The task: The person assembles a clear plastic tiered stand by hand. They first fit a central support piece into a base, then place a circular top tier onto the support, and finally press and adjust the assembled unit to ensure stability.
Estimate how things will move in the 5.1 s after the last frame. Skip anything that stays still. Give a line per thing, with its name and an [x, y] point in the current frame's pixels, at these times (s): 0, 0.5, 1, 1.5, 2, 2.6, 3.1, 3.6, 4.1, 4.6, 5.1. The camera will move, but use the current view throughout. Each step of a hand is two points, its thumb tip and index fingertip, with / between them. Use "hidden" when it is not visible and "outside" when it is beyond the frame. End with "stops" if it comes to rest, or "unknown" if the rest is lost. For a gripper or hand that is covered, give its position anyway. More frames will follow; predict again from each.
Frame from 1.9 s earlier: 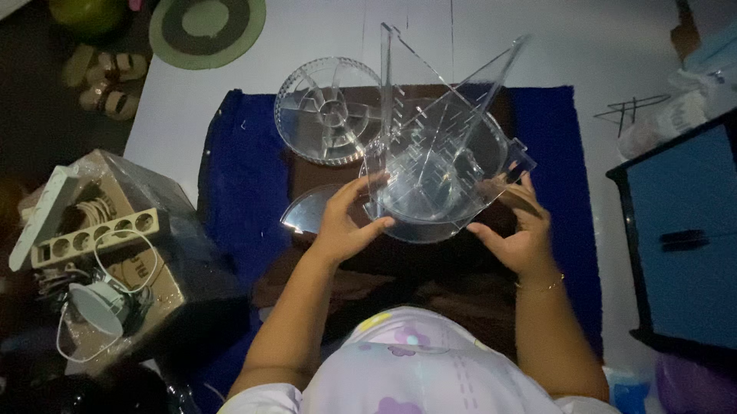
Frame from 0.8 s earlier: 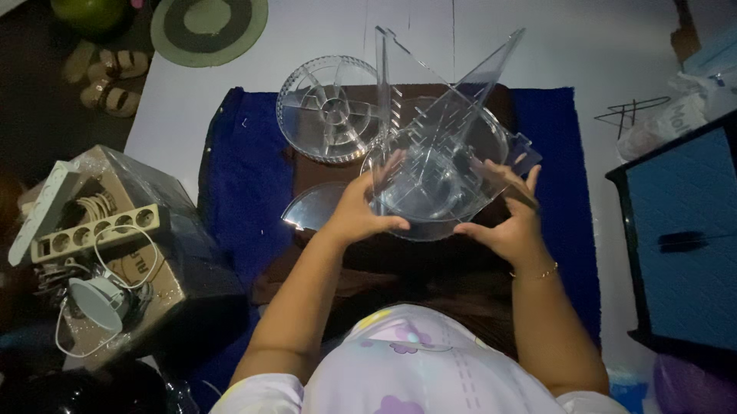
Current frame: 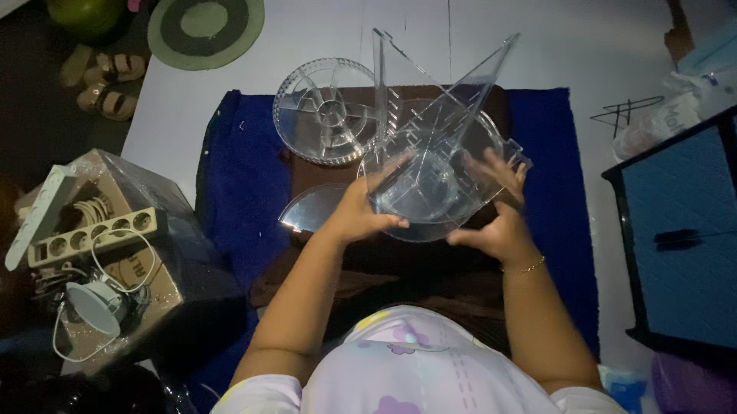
clear quarter-circle shelf piece: [313, 209] [313, 209] [313, 209] [313, 209] [313, 209] [313, 209] [313, 209] [313, 209] [313, 209] [324, 207] [331, 232]
left hand: [406, 232]/[406, 158] [404, 234]/[404, 151] [405, 233]/[409, 155] [405, 233]/[408, 152] [410, 232]/[412, 156] [433, 247]/[414, 177] [452, 282]/[439, 195] [442, 286]/[438, 204] [326, 225]/[323, 210] [294, 210]/[293, 200] [294, 223]/[297, 208]
right hand: [450, 243]/[480, 162] [522, 174]/[508, 133] [524, 177]/[506, 132] [434, 231]/[480, 150] [438, 223]/[473, 165] [465, 220]/[532, 156] [442, 232]/[510, 174] [469, 204]/[493, 169] [471, 204]/[489, 176] [472, 206]/[501, 166] [503, 200]/[543, 175]

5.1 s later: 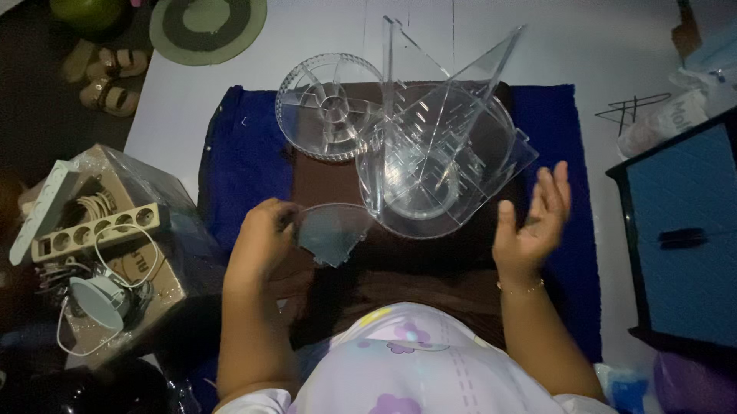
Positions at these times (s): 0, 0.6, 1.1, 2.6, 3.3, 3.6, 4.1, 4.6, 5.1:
clear quarter-circle shelf piece: [332, 231] [406, 259] [420, 255] [446, 196] [445, 195] [445, 196] [444, 194] stops
left hand: [294, 222]/[298, 207] [370, 220]/[361, 202] [394, 214]/[377, 198] [406, 202]/[406, 176] [405, 205]/[405, 178] [406, 203]/[403, 177] [416, 220]/[409, 176] [424, 225]/[410, 161] [412, 212]/[404, 165]
right hand: [505, 198]/[544, 174] [436, 228]/[425, 213] [430, 236]/[420, 221] [463, 211]/[474, 178] [461, 201]/[478, 166] [460, 199]/[476, 165] [459, 201]/[475, 165] [462, 195]/[475, 166] [489, 205]/[487, 174]

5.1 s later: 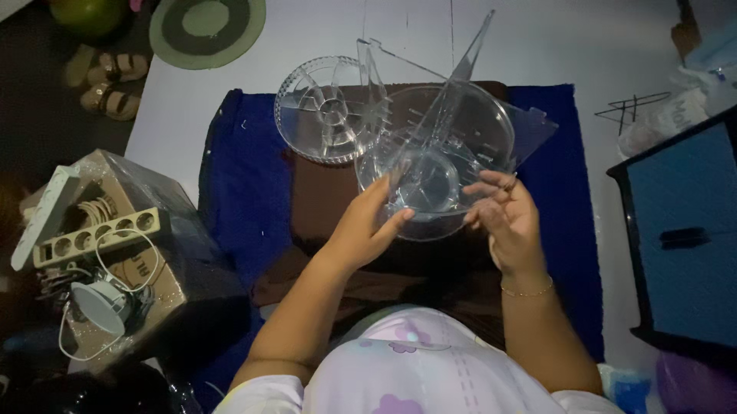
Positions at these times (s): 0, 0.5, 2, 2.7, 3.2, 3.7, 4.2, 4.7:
left hand: [411, 213]/[404, 167] [443, 258]/[439, 237] [422, 206]/[428, 177] [410, 205]/[419, 183] [397, 220]/[353, 141] [404, 214]/[387, 158] [396, 227]/[362, 141] [398, 228]/[377, 128]
right hand: [489, 205]/[486, 175] [480, 203]/[480, 180] [496, 180]/[489, 174] [491, 179]/[484, 173] [470, 215]/[486, 170] [472, 209]/[492, 168] [539, 215]/[535, 141] [441, 230]/[510, 135]

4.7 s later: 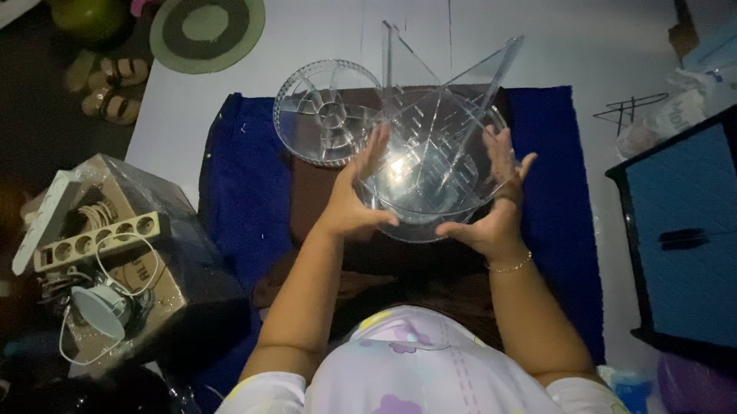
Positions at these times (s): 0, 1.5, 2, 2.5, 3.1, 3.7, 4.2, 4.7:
clear quarter-circle shelf piece: [431, 187] [430, 186] [436, 187] [448, 187] [448, 184] hidden hidden hidden
left hand: [396, 228]/[375, 129] [382, 213]/[388, 169] [389, 208]/[392, 175] [404, 217]/[407, 180] [403, 216]/[406, 177] [367, 184]/[349, 163] [378, 195]/[373, 182] [386, 208]/[382, 194]
right hand: [439, 230]/[507, 135] [483, 206]/[492, 184] [513, 186]/[533, 175] [489, 192]/[519, 165] [488, 189]/[514, 160] [517, 189]/[528, 182] [507, 217]/[494, 221] [468, 212]/[461, 208]

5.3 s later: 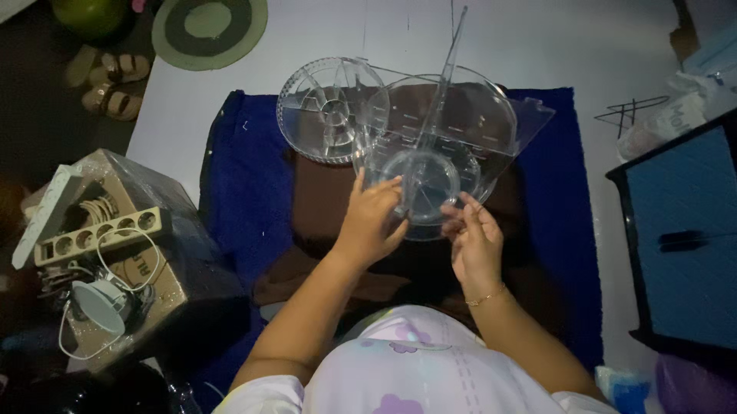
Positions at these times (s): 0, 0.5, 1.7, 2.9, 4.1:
left hand: [404, 223]/[402, 200] [409, 222]/[405, 197] [380, 199]/[371, 188] [410, 218]/[412, 170] [358, 174]/[337, 136]
right hand: [469, 206]/[460, 194] [470, 203]/[461, 192] [521, 161]/[503, 160] [474, 202]/[464, 196] [422, 211]/[436, 209]

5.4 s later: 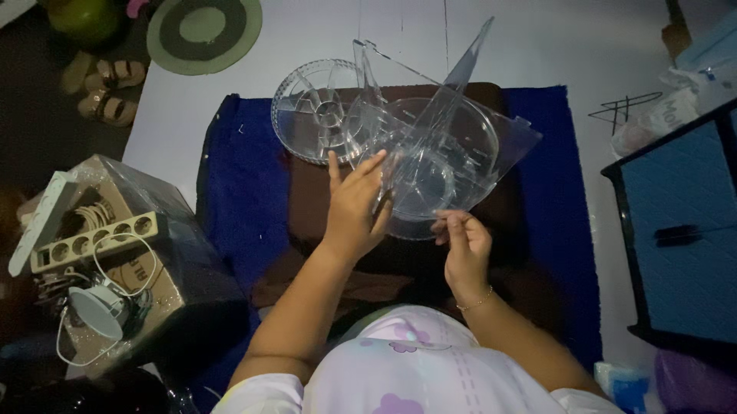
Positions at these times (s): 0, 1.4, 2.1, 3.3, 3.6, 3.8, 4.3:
clear plastic stand with crossed support panels: [426, 145] [428, 146] [428, 144] [426, 151] [424, 168] stops
round clear tray with faceted rim: [327, 113] [327, 113] [328, 109] [270, 16] [322, 24] [378, 38] [439, 58]
left hand: [392, 194]/[394, 159] [321, 156]/[306, 134] [296, 141]/[282, 138] [205, 64]/[204, 52] [232, 68]/[239, 53] [285, 70]/[291, 53] [344, 86]/[337, 53]
right hand: [453, 218]/[439, 219] [489, 188]/[519, 173] [483, 187]/[491, 180] [496, 199]/[512, 179] [545, 180]/[552, 157] [600, 132]/[566, 105] [531, 117]/[551, 53]

